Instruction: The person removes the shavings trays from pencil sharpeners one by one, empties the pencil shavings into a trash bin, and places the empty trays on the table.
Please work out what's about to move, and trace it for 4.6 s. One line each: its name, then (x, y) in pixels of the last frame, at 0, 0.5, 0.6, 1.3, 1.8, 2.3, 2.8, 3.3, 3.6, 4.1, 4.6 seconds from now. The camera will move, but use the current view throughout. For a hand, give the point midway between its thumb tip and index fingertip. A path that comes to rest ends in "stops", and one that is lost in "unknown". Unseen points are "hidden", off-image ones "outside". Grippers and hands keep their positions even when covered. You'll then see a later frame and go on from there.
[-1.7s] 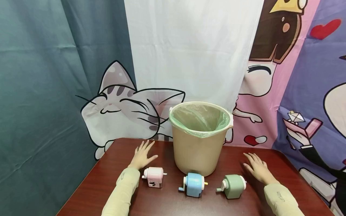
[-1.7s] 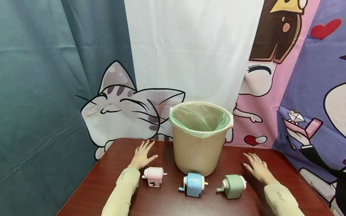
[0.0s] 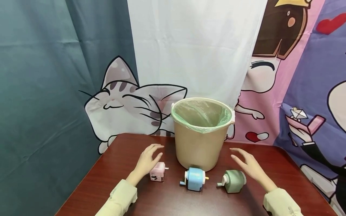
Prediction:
pink pencil sharpener: (158, 172) (158, 172) (158, 172) (158, 172) (159, 170) (158, 170) (159, 171) (162, 163) (169, 165) (182, 173) (193, 174)
left hand: (162, 151) (168, 160) (167, 161) (162, 169) (157, 171) (158, 171) (159, 172) (162, 164) (168, 165) (182, 174) (192, 176)
right hand: (231, 154) (213, 160) (210, 162) (195, 177) (193, 183) (195, 181) (199, 179) (199, 180) (198, 179) (195, 178) (195, 182)

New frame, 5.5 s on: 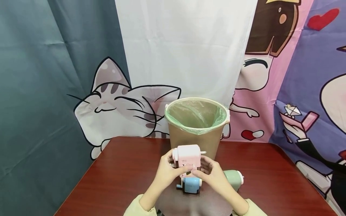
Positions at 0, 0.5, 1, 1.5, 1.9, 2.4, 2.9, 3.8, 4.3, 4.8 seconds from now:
pink pencil sharpener: (189, 158) (187, 160) (186, 164) (185, 164) (185, 162) (185, 163) (183, 163) (183, 167) stops
left hand: (188, 161) (187, 162) (184, 164) (183, 166) (183, 164) (182, 164) (181, 164) (180, 166) stops
right hand: (192, 165) (193, 168) (191, 171) (192, 172) (192, 169) (192, 170) (192, 169) (192, 173) stops

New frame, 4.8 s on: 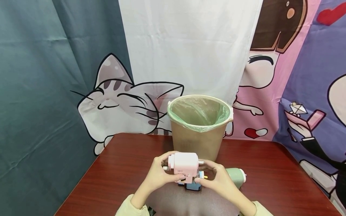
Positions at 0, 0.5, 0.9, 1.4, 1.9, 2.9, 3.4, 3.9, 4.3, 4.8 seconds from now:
pink pencil sharpener: (185, 166) (187, 167) (186, 166) (185, 165) (182, 165) (172, 165) (167, 165) (163, 167) (159, 168) (158, 170)
clear pink shavings tray: hidden (194, 176) (195, 175) (195, 174) (195, 173) (195, 173) (196, 173) (198, 173) (200, 174) (202, 175)
left hand: (182, 166) (183, 167) (183, 166) (182, 166) (180, 165) (170, 165) (165, 166) (161, 170) (158, 170) (157, 172)
right hand: (194, 173) (195, 173) (196, 172) (197, 172) (198, 172) (201, 173) (202, 173) (204, 173) (206, 173) (207, 174)

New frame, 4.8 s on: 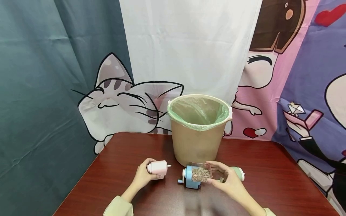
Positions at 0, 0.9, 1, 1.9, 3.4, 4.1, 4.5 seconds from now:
clear pink shavings tray: (202, 173) (201, 173) (201, 173) (202, 172) (201, 171) (202, 153) (203, 131)
left hand: (157, 171) (153, 171) (153, 171) (157, 151) (168, 105) stops
right hand: (207, 172) (208, 172) (207, 172) (208, 169) (207, 167) (208, 152) (209, 127)

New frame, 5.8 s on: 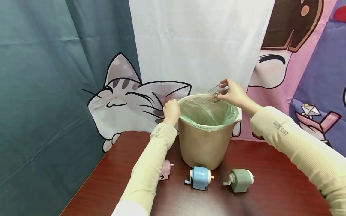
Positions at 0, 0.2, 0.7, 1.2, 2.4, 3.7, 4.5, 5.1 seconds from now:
clear pink shavings tray: (217, 94) (217, 90) (215, 93) (213, 95) (213, 100) (214, 98) (200, 113) (190, 134)
left hand: (176, 105) (176, 105) (176, 105) (176, 105) (176, 104) (170, 107) (167, 123) (161, 139)
right hand: (219, 89) (219, 88) (215, 93) (213, 95) (216, 96) (219, 98) (206, 113) (198, 137)

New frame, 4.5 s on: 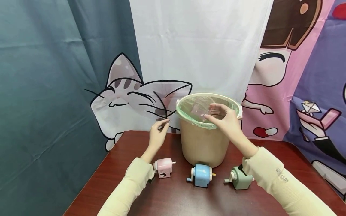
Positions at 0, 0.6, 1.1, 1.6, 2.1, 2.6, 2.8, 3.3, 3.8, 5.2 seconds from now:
clear pink shavings tray: (201, 111) (191, 131) (176, 151) (161, 173) (156, 185) (157, 189) stops
left hand: (168, 122) (163, 137) (154, 146) (143, 149) (141, 151) (141, 150) (143, 151) (148, 152) (155, 153) (197, 170)
right hand: (207, 111) (199, 134) (183, 153) (165, 175) (160, 185) (161, 191) (160, 192) (160, 188) (166, 179) (210, 174)

